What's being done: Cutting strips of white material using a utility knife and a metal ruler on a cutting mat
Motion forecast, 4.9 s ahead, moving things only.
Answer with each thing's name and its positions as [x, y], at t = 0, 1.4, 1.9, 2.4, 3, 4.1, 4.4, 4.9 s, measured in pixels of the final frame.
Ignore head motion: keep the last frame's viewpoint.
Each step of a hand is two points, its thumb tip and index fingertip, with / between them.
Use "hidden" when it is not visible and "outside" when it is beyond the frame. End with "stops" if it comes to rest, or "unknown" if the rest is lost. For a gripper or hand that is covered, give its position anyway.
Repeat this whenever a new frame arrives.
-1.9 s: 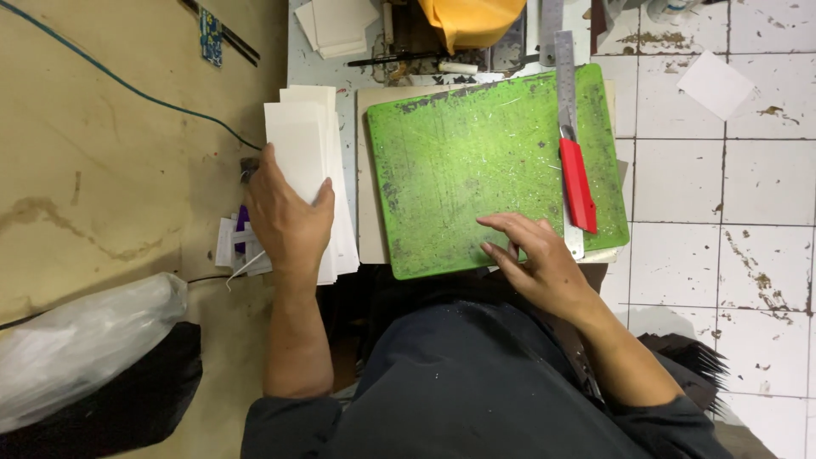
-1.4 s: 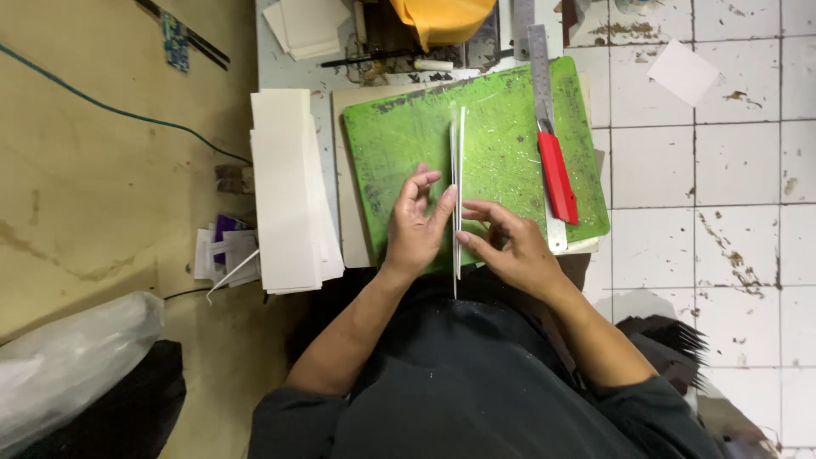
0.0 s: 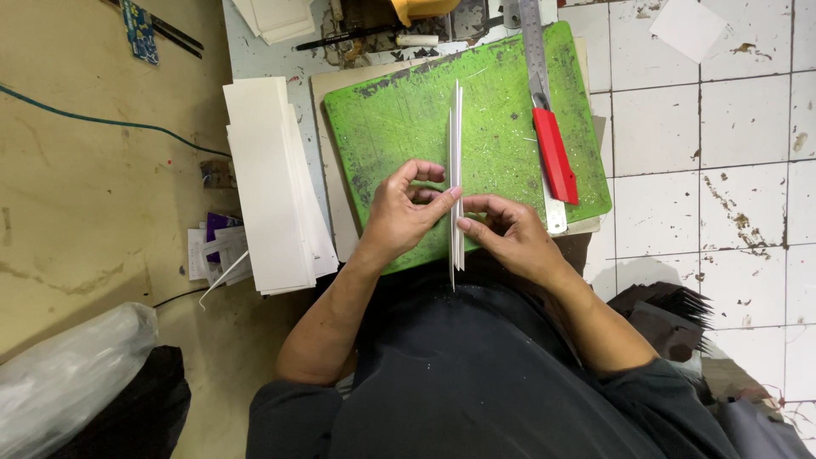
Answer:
left hand: [457, 191]/[443, 172] [456, 190]/[443, 172] [451, 190]/[440, 171] [456, 191]/[443, 173] [457, 190]/[444, 174] [457, 190]/[442, 174] [460, 193]/[442, 173] [286, 177]/[239, 179]
right hand: [459, 225]/[455, 205] [461, 224]/[455, 209] [479, 219]/[470, 195] [468, 214]/[459, 198] [456, 226]/[459, 204] [460, 230]/[469, 201] [449, 236]/[476, 172] [486, 216]/[486, 171]

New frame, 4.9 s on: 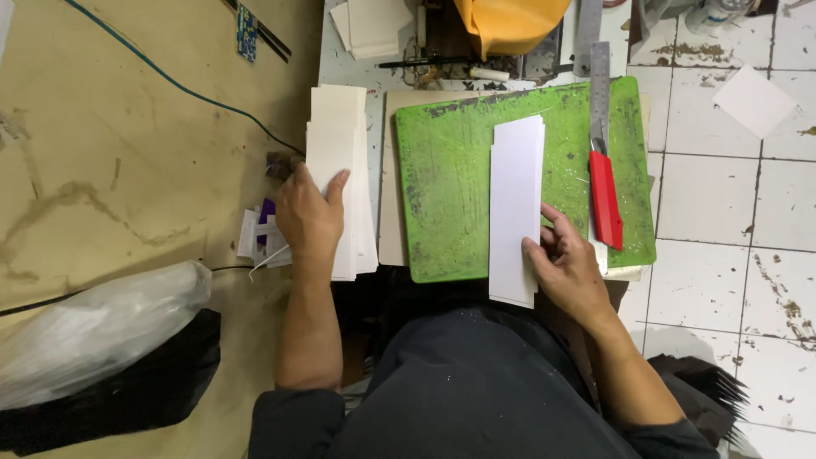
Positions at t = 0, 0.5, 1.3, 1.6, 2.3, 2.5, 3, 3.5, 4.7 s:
bundle of white strips: [515, 210] [514, 198] [516, 200] [520, 195] [529, 198] [537, 188] [496, 173] [519, 216] [491, 241]
short white card: [375, 19] [375, 19] [375, 19] [375, 19] outside outside [512, 150] hidden hidden
single white strip: [329, 191] [386, 196] hidden hidden hidden hidden hidden hidden hidden
left hand: [347, 176]/[306, 170] [370, 173]/[368, 177] [492, 166]/[465, 141] [397, 21]/outside [383, 17]/outside outside [486, 199]/[456, 191] [520, 249]/[513, 223] [501, 292]/[513, 215]
right hand: [528, 243]/[535, 201] [529, 235]/[539, 194] [531, 234]/[542, 194] [531, 235]/[534, 200] [544, 235]/[550, 200] [555, 222]/[562, 189] [517, 220]/[518, 186] [480, 258]/[521, 190] [471, 277]/[496, 216]

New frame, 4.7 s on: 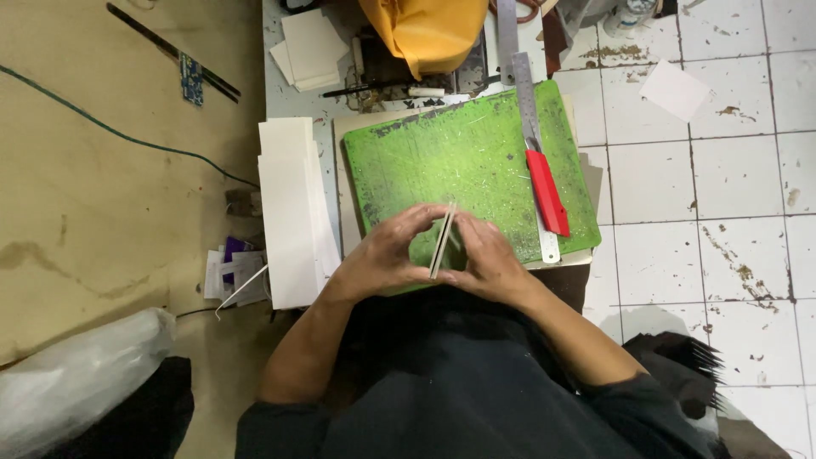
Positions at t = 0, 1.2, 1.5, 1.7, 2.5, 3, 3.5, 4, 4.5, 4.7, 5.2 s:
bundle of white strips: [442, 240] [445, 242] [455, 247] [460, 250] [409, 215] [434, 220] [418, 193] [427, 196] [392, 210] [408, 227] [420, 223]
red utility knife: [544, 185] [544, 185] [544, 185] [544, 185] [544, 185] [544, 185] [544, 185] [544, 185] [544, 185] [543, 182] [496, 186]
short white card: hidden hidden hidden hidden [467, 229] [499, 235] hidden hidden hidden hidden hidden
left hand: [455, 285]/[456, 212] [457, 283]/[454, 210] [451, 278]/[453, 215] [451, 278]/[451, 215] [480, 326]/[486, 283] [481, 241]/[499, 208] [460, 209]/[437, 170] [479, 214]/[443, 188] [449, 216]/[460, 199] [444, 243]/[438, 188] [464, 240]/[445, 183]
right hand: [430, 278]/[445, 217] [439, 273]/[476, 197] [435, 276]/[468, 195] [437, 275]/[464, 198] [493, 233]/[499, 249] [511, 235]/[502, 222] [498, 254]/[493, 270] [533, 225]/[521, 213] [487, 241]/[484, 213] [530, 206]/[557, 171] [504, 230]/[532, 176]

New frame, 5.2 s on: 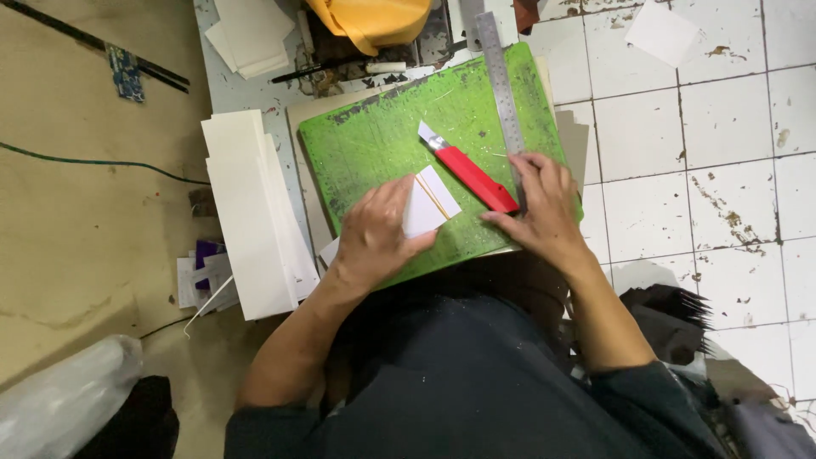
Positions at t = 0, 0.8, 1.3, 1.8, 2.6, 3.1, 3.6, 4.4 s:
bundle of white strips: [389, 222] [369, 217] [367, 226] [372, 217] stops
metal ruler: [507, 115] [505, 151] [456, 224] [462, 225] [476, 233] [488, 231] [470, 236] [479, 236]
yellow rubber band: [432, 196] [411, 184] stops
left hand: [438, 235]/[412, 176] [414, 219]/[387, 168] [416, 224]/[389, 163] [410, 220]/[385, 168] [418, 218]/[393, 165] stops
right hand: [482, 218]/[508, 157] [529, 264]/[541, 214] [501, 308]/[494, 266] [501, 299]/[492, 263] [510, 297]/[505, 264] [515, 295]/[514, 263] [503, 301]/[499, 272] [509, 297]/[503, 270]

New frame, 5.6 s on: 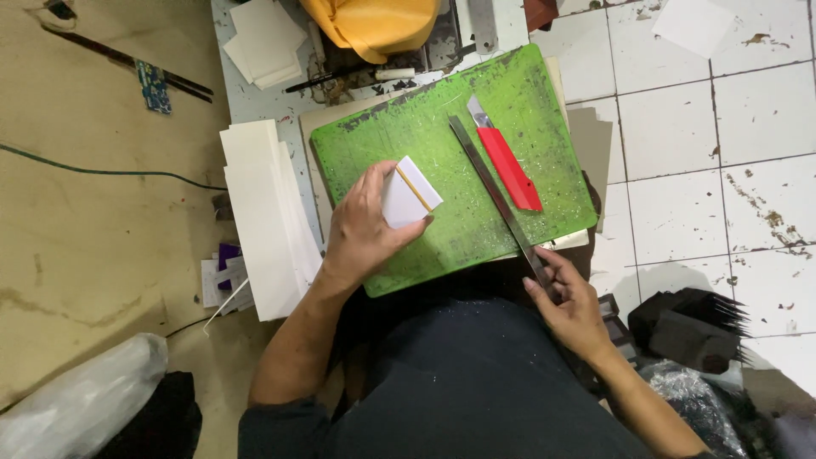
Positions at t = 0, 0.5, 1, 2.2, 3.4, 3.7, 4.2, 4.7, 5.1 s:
bundle of white strips: [402, 204] [389, 235] [393, 185] [420, 192] [420, 185] stops
metal ruler: [501, 207] [496, 207] [499, 211] [469, 193] [418, 204] stops
yellow rubber band: [413, 189] [425, 215] [326, 202] hidden [353, 212] stops
left hand: [422, 227]/[392, 167] [416, 223]/[414, 216] [339, 212]/[316, 200] [418, 220]/[398, 200] [413, 214]/[398, 182] stops
right hand: [529, 285]/[539, 249] [516, 289]/[534, 249] [522, 287]/[535, 257] [499, 274]/[507, 243] [455, 273]/[452, 244] stops

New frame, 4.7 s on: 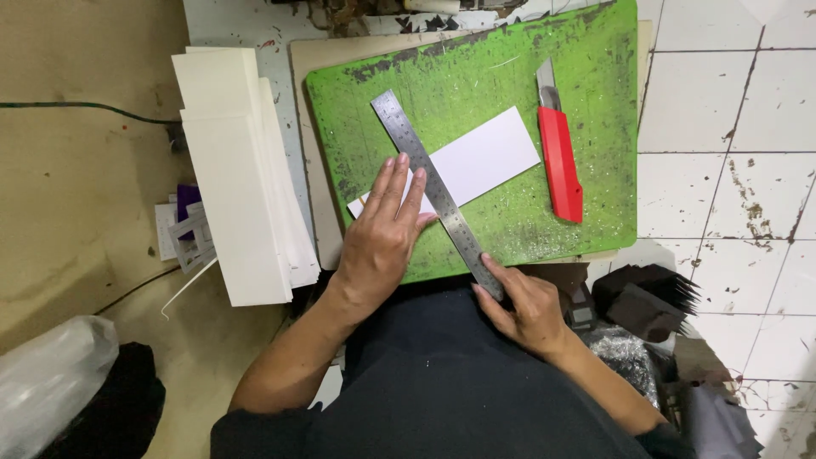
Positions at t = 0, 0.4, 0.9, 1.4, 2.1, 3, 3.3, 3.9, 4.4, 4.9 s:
red utility knife: [558, 147] [558, 147] [558, 147] [558, 147] [509, 223] [506, 297] stops
left hand: [437, 212]/[426, 173] [437, 213]/[426, 173] [443, 212]/[423, 175] [454, 222]/[423, 177] [457, 220]/[427, 173] [448, 215]/[423, 171] stops
right hand: [477, 286]/[478, 254] [474, 287]/[476, 255] [475, 287]/[478, 254] [532, 195]/[574, 154] [510, 252]/[509, 215] [486, 296]/[492, 262] stops

